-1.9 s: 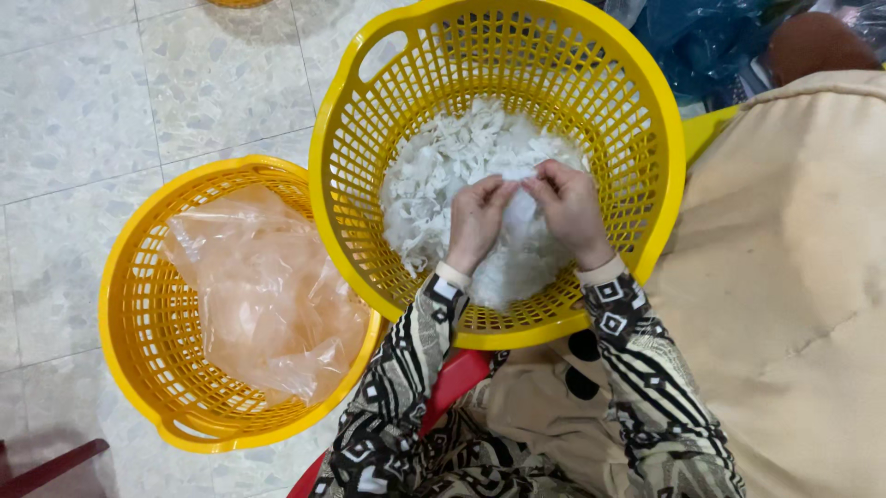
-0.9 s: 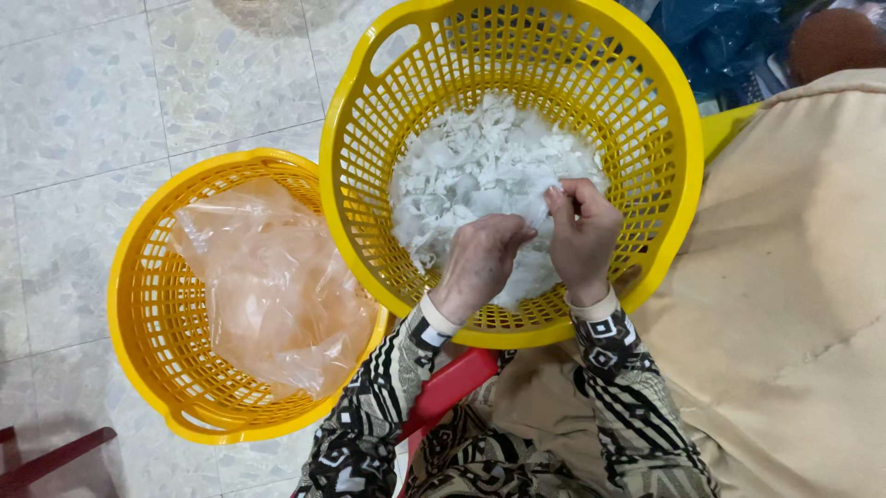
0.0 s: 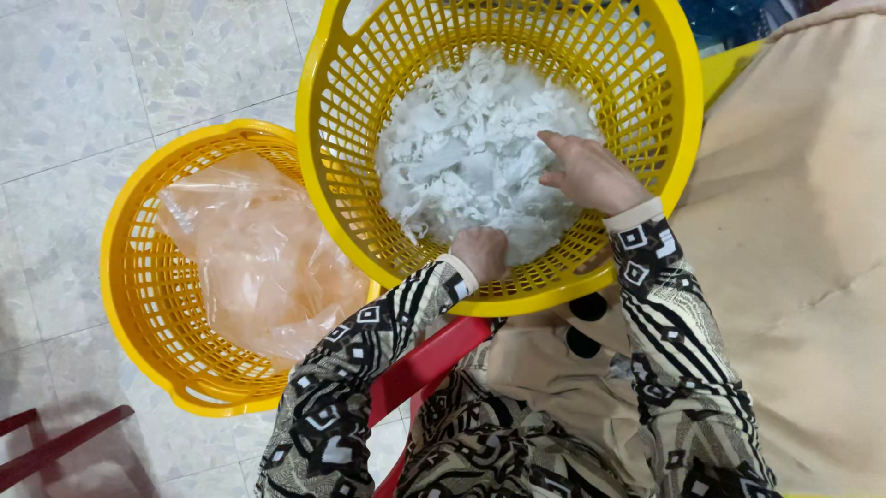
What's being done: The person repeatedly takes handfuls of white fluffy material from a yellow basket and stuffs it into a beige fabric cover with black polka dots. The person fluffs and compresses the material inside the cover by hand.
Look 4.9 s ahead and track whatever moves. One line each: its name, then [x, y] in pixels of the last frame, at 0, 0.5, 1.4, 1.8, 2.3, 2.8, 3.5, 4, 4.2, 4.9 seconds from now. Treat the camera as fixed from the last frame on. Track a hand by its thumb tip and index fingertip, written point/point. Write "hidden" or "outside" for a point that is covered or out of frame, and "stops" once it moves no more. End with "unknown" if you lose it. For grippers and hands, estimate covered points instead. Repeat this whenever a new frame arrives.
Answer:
clump of white fluffy stuffing: [515, 221] [489, 223] [499, 208] [489, 209] [381, 220] [466, 196] [470, 212] [483, 215] [552, 294] [490, 177]
left hand: [500, 268]/[489, 256] [476, 201]/[484, 195] [500, 206]/[492, 184] [483, 211]/[475, 200] [378, 213]/[367, 196] [445, 194]/[433, 209] [442, 125]/[434, 135] [404, 79]/[406, 87] [326, 50]/[324, 60] [485, 181]/[488, 153]
right hand: [547, 180]/[546, 133] [503, 226]/[498, 199] [522, 132]/[524, 136] [519, 84]/[527, 99] [606, 26]/[612, 28] [456, 236]/[477, 132] [479, 224]/[490, 220] [525, 272]/[534, 262] [579, 312]/[578, 289] [521, 203]/[565, 153]

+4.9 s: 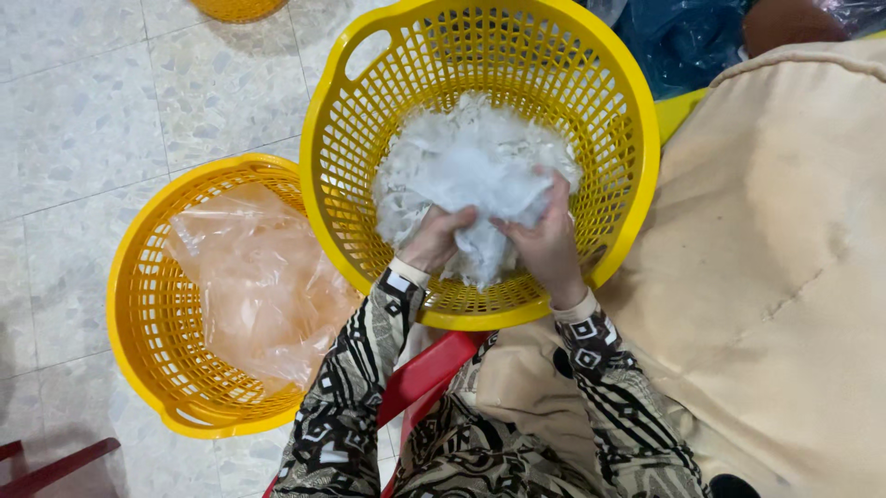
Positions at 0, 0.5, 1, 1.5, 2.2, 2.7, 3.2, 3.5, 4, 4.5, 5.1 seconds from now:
clump of white fluffy stuffing: [479, 196] [488, 248] [407, 231] [470, 228] [512, 228] [493, 228] [490, 247] [457, 250] [456, 229] [472, 243] [462, 231]
left hand: [473, 199]/[477, 175] [477, 257]/[475, 235] [417, 230]/[402, 212] [450, 226]/[409, 180] [380, 148]/[384, 125] [506, 279]/[481, 180] [485, 260]/[494, 222] [446, 259]/[449, 231] [461, 250]/[449, 210] [456, 246]/[461, 223] [458, 242]/[446, 208]
right hand: [504, 216]/[542, 172] [605, 142]/[596, 136] [526, 183]/[527, 126] [479, 247]/[496, 173] [522, 248]/[528, 217] [475, 265]/[524, 177] [515, 230]/[516, 229] [704, 214]/[690, 222] [502, 228]/[498, 194] [496, 228]/[497, 225] [475, 247]/[494, 173]

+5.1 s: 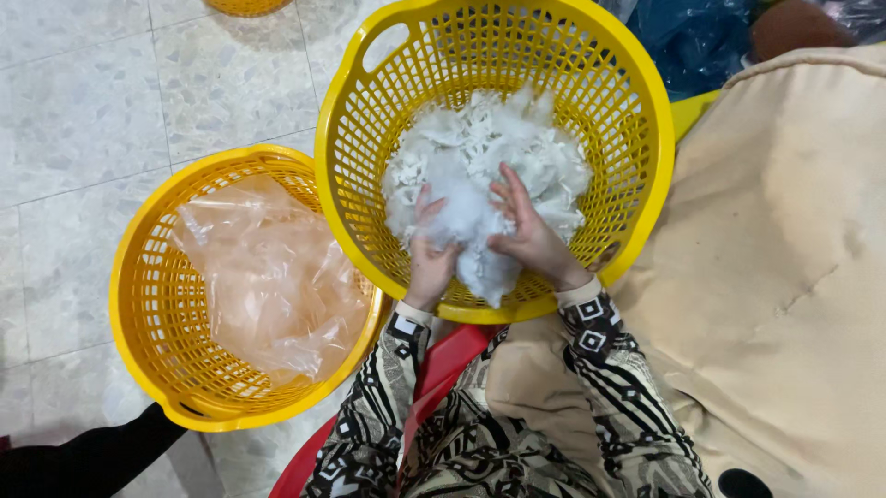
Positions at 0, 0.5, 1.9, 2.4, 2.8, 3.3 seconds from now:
clump of white fluffy stuffing: [471, 228] [479, 233] [505, 222] [471, 224] [491, 213] [471, 240]
left hand: [466, 239]/[453, 205] [461, 214]/[464, 218] [514, 231]/[487, 171] [468, 228]/[456, 196] [487, 230]/[464, 180] [390, 180]/[392, 154]
right hand: [485, 244]/[503, 170] [489, 245]/[485, 213] [553, 215]/[542, 195] [676, 169]/[667, 159] [504, 233]/[520, 167] [485, 265]/[491, 252]

